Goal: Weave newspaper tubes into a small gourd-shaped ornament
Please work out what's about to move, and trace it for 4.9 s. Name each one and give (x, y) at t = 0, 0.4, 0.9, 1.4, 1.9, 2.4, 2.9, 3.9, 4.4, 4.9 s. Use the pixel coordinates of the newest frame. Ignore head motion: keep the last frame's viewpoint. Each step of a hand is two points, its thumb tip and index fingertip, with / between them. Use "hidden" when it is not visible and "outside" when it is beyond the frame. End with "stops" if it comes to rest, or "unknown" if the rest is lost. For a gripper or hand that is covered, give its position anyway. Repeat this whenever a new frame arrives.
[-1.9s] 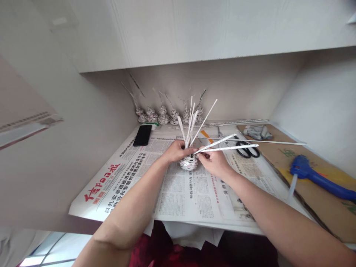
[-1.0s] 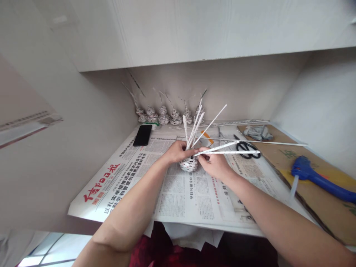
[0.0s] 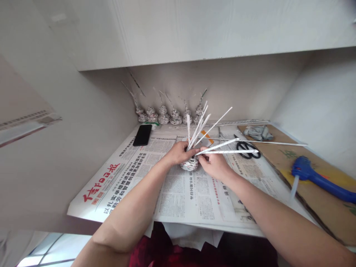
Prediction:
left hand: (200, 150)/(194, 154) (199, 149)/(194, 153) (199, 149)/(195, 152) (200, 149)/(196, 152) (200, 151)/(197, 152) (197, 158)/(198, 152) (196, 152)/(196, 150) (196, 147)/(195, 148) (194, 144)/(193, 147) (194, 144)/(193, 146)
right hand: (199, 156)/(199, 158) (199, 156)/(199, 158) (199, 156)/(200, 159) (199, 157)/(200, 159) (199, 156)/(200, 158) (199, 156)/(197, 156) (199, 153)/(198, 155) (199, 155)/(196, 154) (197, 157)/(192, 157) (196, 157)/(196, 151)

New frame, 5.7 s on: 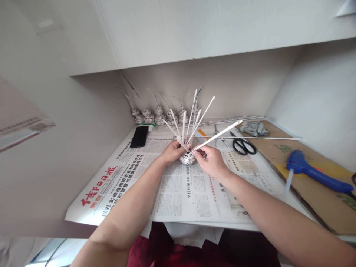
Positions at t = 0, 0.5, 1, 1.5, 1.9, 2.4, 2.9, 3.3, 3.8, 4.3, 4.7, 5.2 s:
left hand: (192, 146)/(191, 148) (195, 154)/(195, 150) (198, 156)/(196, 149) (193, 148)/(192, 149) (191, 147)/(191, 146) (190, 147)/(189, 143) (191, 144)/(190, 142) (190, 137)/(191, 149) (197, 144)/(195, 152) (192, 154)/(192, 149) stops
right hand: (193, 152)/(192, 151) (195, 149)/(195, 152) (194, 147)/(199, 148) (190, 155)/(190, 153) (188, 160)/(186, 155) (188, 161)/(183, 158) (191, 158)/(192, 158) (192, 155)/(189, 153) (191, 156)/(190, 154) (193, 152)/(196, 153) (194, 154)/(195, 152) (203, 150)/(198, 150)

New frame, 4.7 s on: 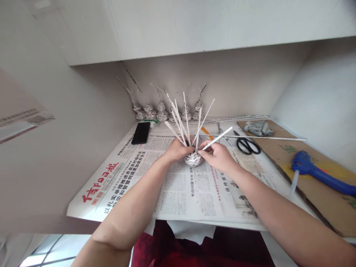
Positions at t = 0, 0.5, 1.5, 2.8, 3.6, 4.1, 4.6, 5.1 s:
left hand: (195, 150)/(197, 147) (196, 150)/(199, 147) (198, 148)/(199, 147) (197, 156)/(197, 149) (199, 163)/(198, 153) (200, 163)/(199, 153) stops
right hand: (199, 152)/(199, 151) (208, 148)/(203, 148) (201, 146)/(199, 152) (200, 148)/(203, 147) (199, 148)/(201, 146) (200, 147)/(201, 146) (201, 145)/(203, 146) (202, 144)/(200, 146)

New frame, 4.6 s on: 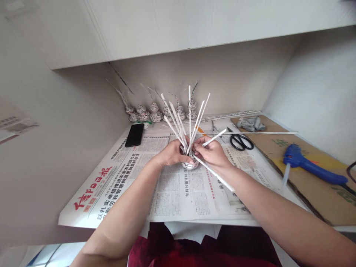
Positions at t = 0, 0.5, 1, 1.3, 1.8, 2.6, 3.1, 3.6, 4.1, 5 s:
woven newspaper gourd with long tube spokes: (191, 161) (189, 161) (189, 161) (189, 161) (191, 161) (189, 155) (188, 154) (189, 156) stops
left hand: (196, 164)/(194, 150) (195, 163)/(191, 150) (194, 163)/(193, 150) (190, 161)/(192, 149) (193, 161)/(188, 152) (192, 153)/(184, 148) (191, 150)/(182, 145) (188, 155)/(188, 147) (189, 155)/(189, 149) (190, 156)/(188, 150)

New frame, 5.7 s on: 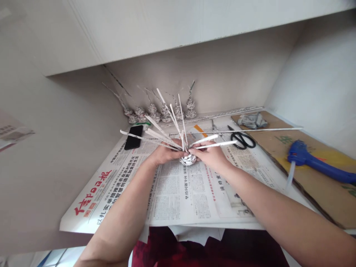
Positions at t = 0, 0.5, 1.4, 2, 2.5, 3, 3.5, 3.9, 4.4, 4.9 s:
right hand: (190, 150)/(192, 150) (192, 143)/(194, 156) (192, 147)/(193, 148) (192, 147)/(193, 148) (193, 146)/(192, 147) (193, 145)/(189, 147) (193, 153)/(192, 153) (194, 146)/(196, 147) (194, 146)/(196, 146) (198, 147)/(195, 148)

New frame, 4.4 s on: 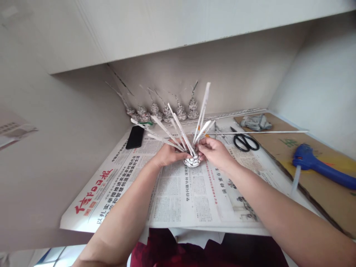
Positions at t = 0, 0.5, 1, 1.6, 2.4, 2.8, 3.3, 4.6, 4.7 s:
left hand: (194, 159)/(192, 149) (193, 159)/(192, 151) (188, 156)/(191, 152) (190, 155)/(194, 153) (192, 156)/(194, 149) (192, 156)/(193, 148) (192, 155)/(191, 154) (186, 148)/(187, 148) (185, 148)/(187, 148)
right hand: (196, 147)/(198, 147) (200, 148)/(197, 149) (198, 149)/(196, 151) (199, 151)/(193, 150) (196, 153)/(195, 148) (194, 153)/(194, 142) (199, 153)/(197, 151) (195, 144)/(197, 149) (195, 146)/(198, 153)

